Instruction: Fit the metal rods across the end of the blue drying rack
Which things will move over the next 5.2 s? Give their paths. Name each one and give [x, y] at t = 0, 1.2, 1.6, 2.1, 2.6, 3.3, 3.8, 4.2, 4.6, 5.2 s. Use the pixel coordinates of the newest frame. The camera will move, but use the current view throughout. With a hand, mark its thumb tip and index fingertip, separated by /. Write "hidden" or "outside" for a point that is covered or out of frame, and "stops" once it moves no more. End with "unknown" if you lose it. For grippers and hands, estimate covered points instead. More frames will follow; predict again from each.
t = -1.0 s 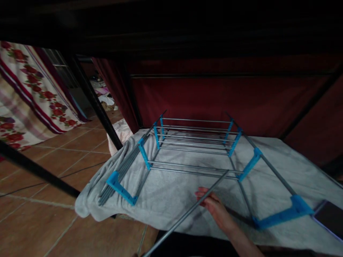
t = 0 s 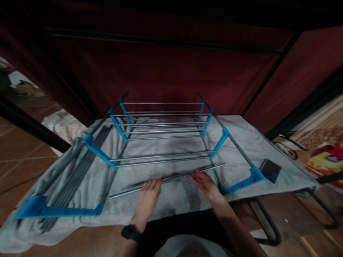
long silver metal rod: [170, 179] [169, 174] [172, 176] [171, 177] [170, 175] [165, 174] [152, 164] [148, 131] [161, 157] [157, 191]
left hand: [156, 188]/[162, 182] [151, 182]/[155, 178] [151, 183]/[157, 178] [125, 189]/[130, 183] [119, 187]/[111, 184] [143, 174]/[143, 173] [170, 170]/[167, 163] [158, 168]/[155, 157] [150, 180]/[152, 172] [144, 209]/[147, 200]
right hand: [197, 172]/[198, 173] [194, 172]/[197, 175] [194, 175]/[198, 176] [195, 175]/[196, 174] [195, 173]/[198, 174] [192, 175]/[193, 175] [178, 175]/[178, 174] [175, 180]/[174, 180] [183, 173]/[182, 173] [180, 170]/[180, 168]

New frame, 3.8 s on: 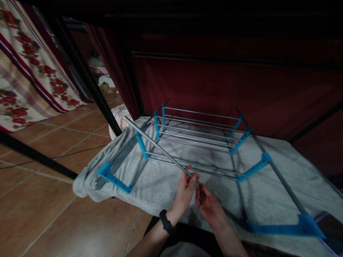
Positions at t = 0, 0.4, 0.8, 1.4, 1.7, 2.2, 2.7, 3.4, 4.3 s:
long silver metal rod: [180, 166] [183, 135] [188, 162] [179, 192] [183, 193] [222, 156] [167, 173] [171, 193] [180, 201]
left hand: [196, 177]/[193, 169] [186, 172]/[184, 160] [175, 179]/[178, 173] [164, 203]/[167, 196] [169, 206]/[172, 199] [169, 203]/[170, 192] [153, 215]/[162, 204] [153, 201]/[155, 200] [165, 214]/[164, 211]
right hand: [201, 185]/[201, 184] [199, 188]/[197, 188] [207, 185]/[205, 184] [205, 180]/[205, 179] [200, 182]/[195, 180] [216, 160]/[209, 154] [177, 179]/[172, 173] [200, 188]/[195, 187] [211, 184]/[208, 183]

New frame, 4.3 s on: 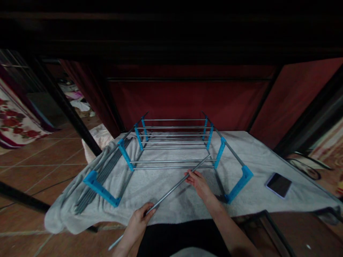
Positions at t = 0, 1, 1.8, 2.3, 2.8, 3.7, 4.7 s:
long silver metal rod: [167, 194] [168, 187] [169, 185] [175, 179] [167, 173] [172, 169] [174, 173]
right hand: [189, 171]/[189, 173] [196, 167]/[197, 168] [205, 180]/[206, 177] [205, 177]/[208, 175] [207, 164]/[209, 165] [212, 164]/[214, 167] [200, 171]/[204, 173]

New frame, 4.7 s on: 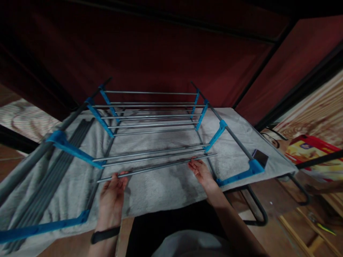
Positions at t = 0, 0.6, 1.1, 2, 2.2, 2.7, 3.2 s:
right hand: [192, 160]/[195, 161] [192, 162]/[194, 163] [191, 163]/[194, 163] [204, 147]/[203, 149] [204, 143]/[203, 148] [193, 153]/[194, 152] [188, 156]/[191, 154]

